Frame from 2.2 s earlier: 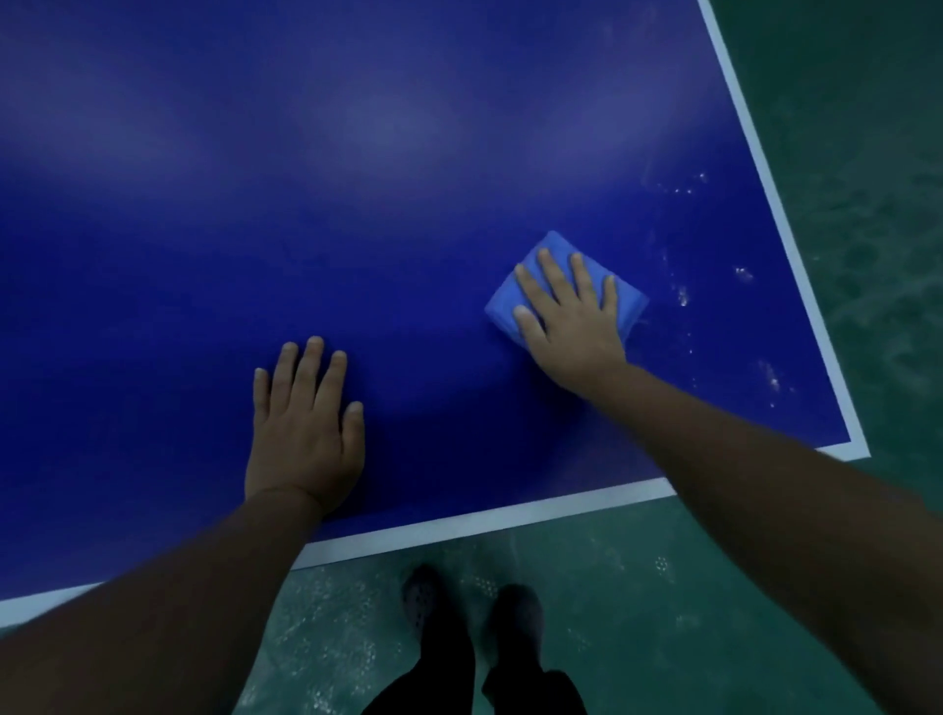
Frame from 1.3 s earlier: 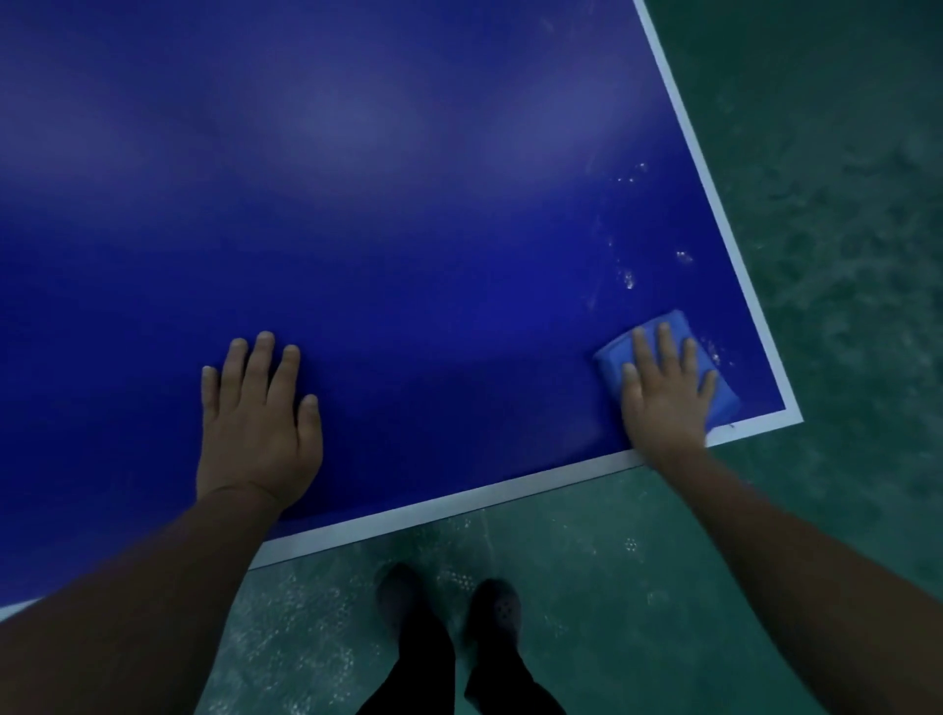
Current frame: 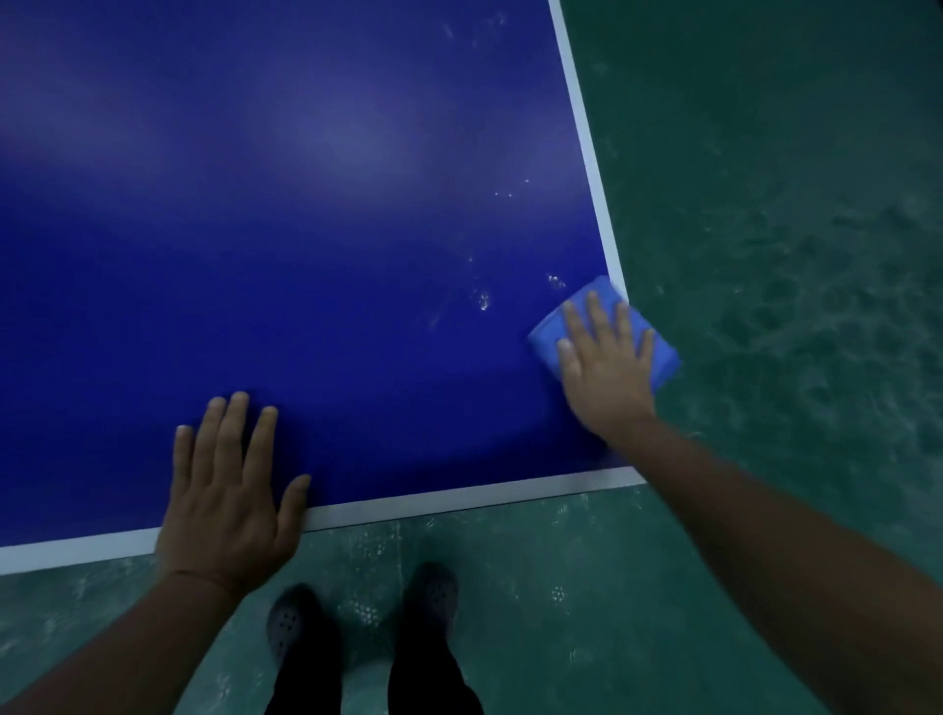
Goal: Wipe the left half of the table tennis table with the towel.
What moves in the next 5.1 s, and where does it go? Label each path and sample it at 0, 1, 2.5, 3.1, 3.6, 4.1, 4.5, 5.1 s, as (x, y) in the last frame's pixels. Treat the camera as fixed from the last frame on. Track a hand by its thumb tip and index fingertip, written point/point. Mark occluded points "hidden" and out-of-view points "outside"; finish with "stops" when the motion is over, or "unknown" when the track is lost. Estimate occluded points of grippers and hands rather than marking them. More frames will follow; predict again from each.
folded blue towel: (604, 346) (548, 380) (555, 423) (558, 437) (524, 446) (547, 449) (489, 464) (423, 433)
left hand: (303, 468)/(260, 414) (309, 464)/(270, 422) (298, 476)/(269, 420) (297, 476)/(269, 418) (300, 475)/(269, 417) (286, 480)/(266, 424) (142, 494)/(126, 439) (47, 495)/(30, 441)
right hand: (565, 343)/(569, 304) (509, 391)/(508, 347) (519, 434)/(514, 388) (514, 435)/(525, 390) (488, 459)/(483, 410) (508, 452)/(518, 404) (449, 471)/(458, 419) (375, 436)/(392, 388)

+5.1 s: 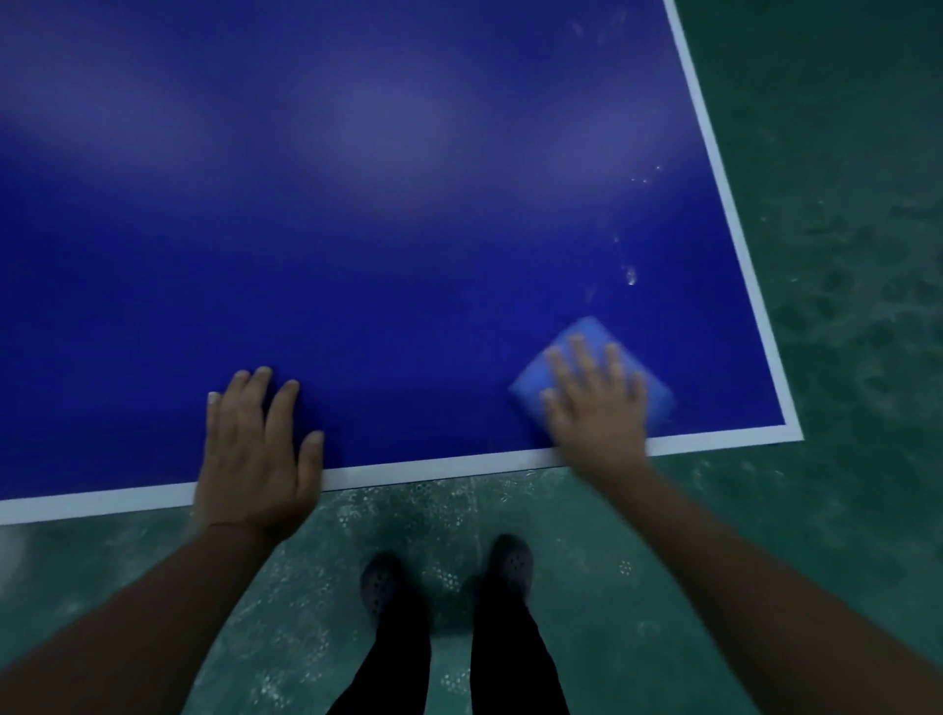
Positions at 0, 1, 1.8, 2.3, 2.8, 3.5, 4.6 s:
folded blue towel: (592, 391) (496, 322) (703, 185) (714, 319) (658, 237) (603, 216) (680, 105)
left hand: (312, 430)/(280, 388) (394, 402)/(365, 370) (552, 364)/(515, 341) (554, 366)/(512, 346) (579, 325)/(517, 328) (573, 325)/(529, 313) (599, 312)/(539, 319)
right hand: (553, 392)/(556, 352) (458, 332)/(453, 293) (680, 188)/(668, 165) (690, 343)/(659, 314) (637, 260)/(609, 234) (613, 247)/(572, 248) (657, 107)/(638, 81)

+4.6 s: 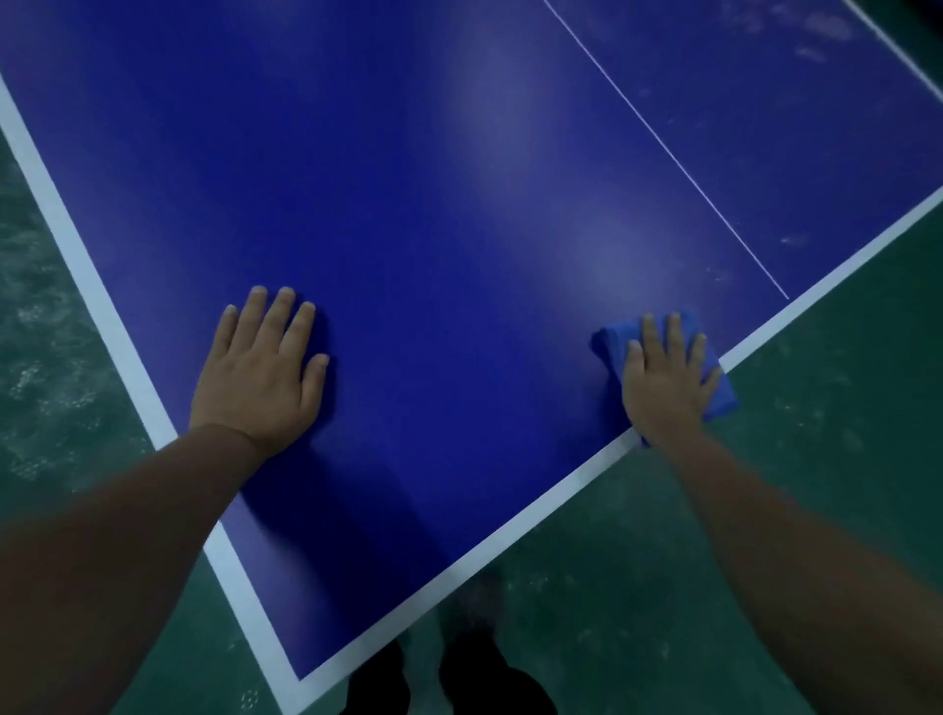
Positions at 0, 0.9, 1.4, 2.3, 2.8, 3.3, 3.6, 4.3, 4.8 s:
folded blue towel: (663, 372) (685, 232) (760, 256) (680, 341) (678, 334) (789, 222) (795, 237) (708, 246) (698, 228)
left hand: (318, 354)/(298, 310) (513, 316)/(486, 287) (512, 316)/(483, 288) (515, 314)/(486, 283) (523, 317)/(482, 287) (720, 284)/(666, 264) (714, 288)/(666, 269) (707, 286)/(657, 274) (699, 295)/(653, 276)
right hand: (636, 345)/(653, 316) (656, 229)/(654, 204) (732, 241)/(732, 219) (653, 352)/(634, 321) (654, 349)/(628, 319) (768, 228)/(747, 203) (774, 242)/(756, 216) (699, 270)/(663, 248) (693, 252)/(659, 235)

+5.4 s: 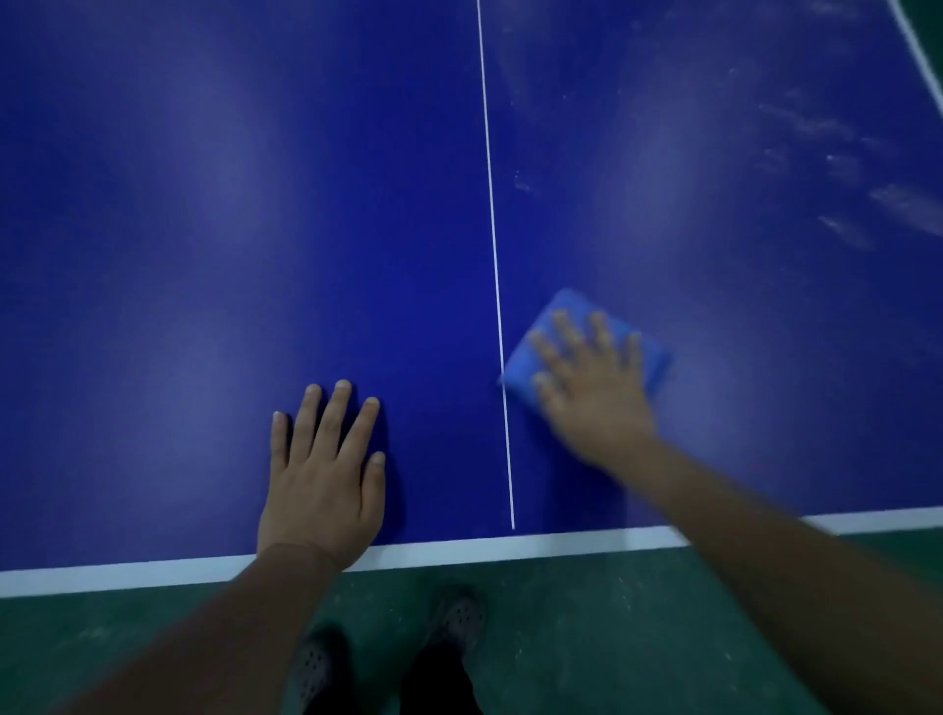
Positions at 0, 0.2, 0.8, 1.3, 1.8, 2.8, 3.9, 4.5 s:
folded blue towel: (584, 361) (745, 346) (569, 343) (531, 192) (484, 189) (689, 156) (611, 107) (668, 96)
left hand: (374, 453)/(364, 404) (378, 455)/(363, 402) (369, 336)/(361, 287) (400, 217)/(385, 179) (399, 222)/(386, 192) (401, 219)/(391, 197) stops
right hand: (544, 375)/(540, 333) (709, 315)/(734, 293) (526, 344)/(528, 308) (493, 195)/(492, 168) (443, 196)/(440, 167) (657, 150)/(667, 125) (581, 110)/(579, 86) (637, 96)/(634, 71)

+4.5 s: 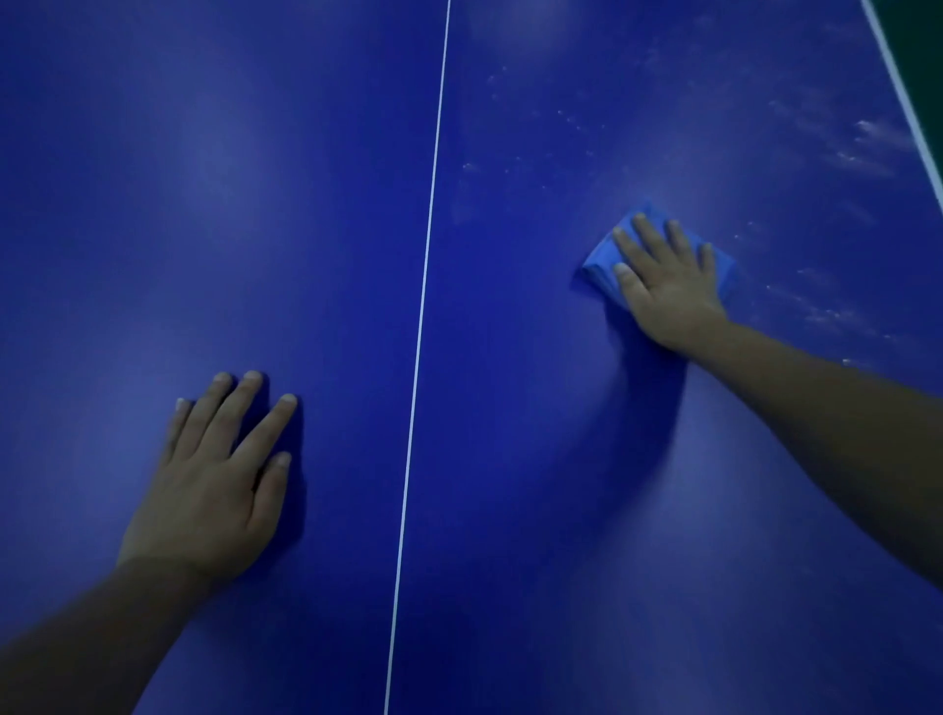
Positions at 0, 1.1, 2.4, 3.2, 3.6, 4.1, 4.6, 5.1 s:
folded blue towel: (659, 270) (664, 443) outside outside (878, 680) outside (937, 686) (813, 691)
left hand: (277, 451)/(280, 397) (312, 643)/(302, 558) outside/(259, 707) outside outside outside outside/(559, 708) outside/(550, 683)
right hand: (621, 266)/(622, 230) (609, 425)/(619, 375) outside outside (833, 656)/(854, 604) outside/(919, 672) (889, 652)/(905, 600) (761, 701)/(749, 624)

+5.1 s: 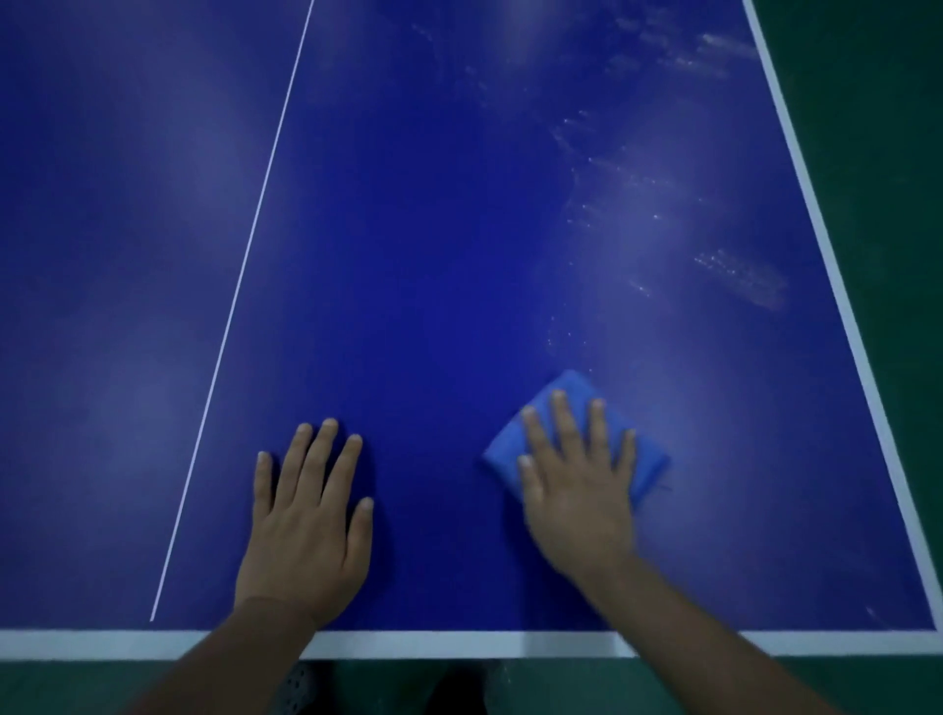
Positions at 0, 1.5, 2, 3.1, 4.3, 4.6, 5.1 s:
folded blue towel: (576, 453) (671, 354) (595, 347) (529, 204) (608, 157) (675, 152) (709, 182)
left hand: (361, 497)/(347, 442) (357, 495)/(341, 437) (377, 385)/(366, 350) (441, 299)/(426, 272) stops
right hand: (528, 458)/(536, 412) (631, 328)/(653, 303) (555, 351)/(553, 319) (499, 223)/(479, 198) (578, 146)/(582, 122) (645, 147)/(645, 122) (678, 170)/(684, 145)

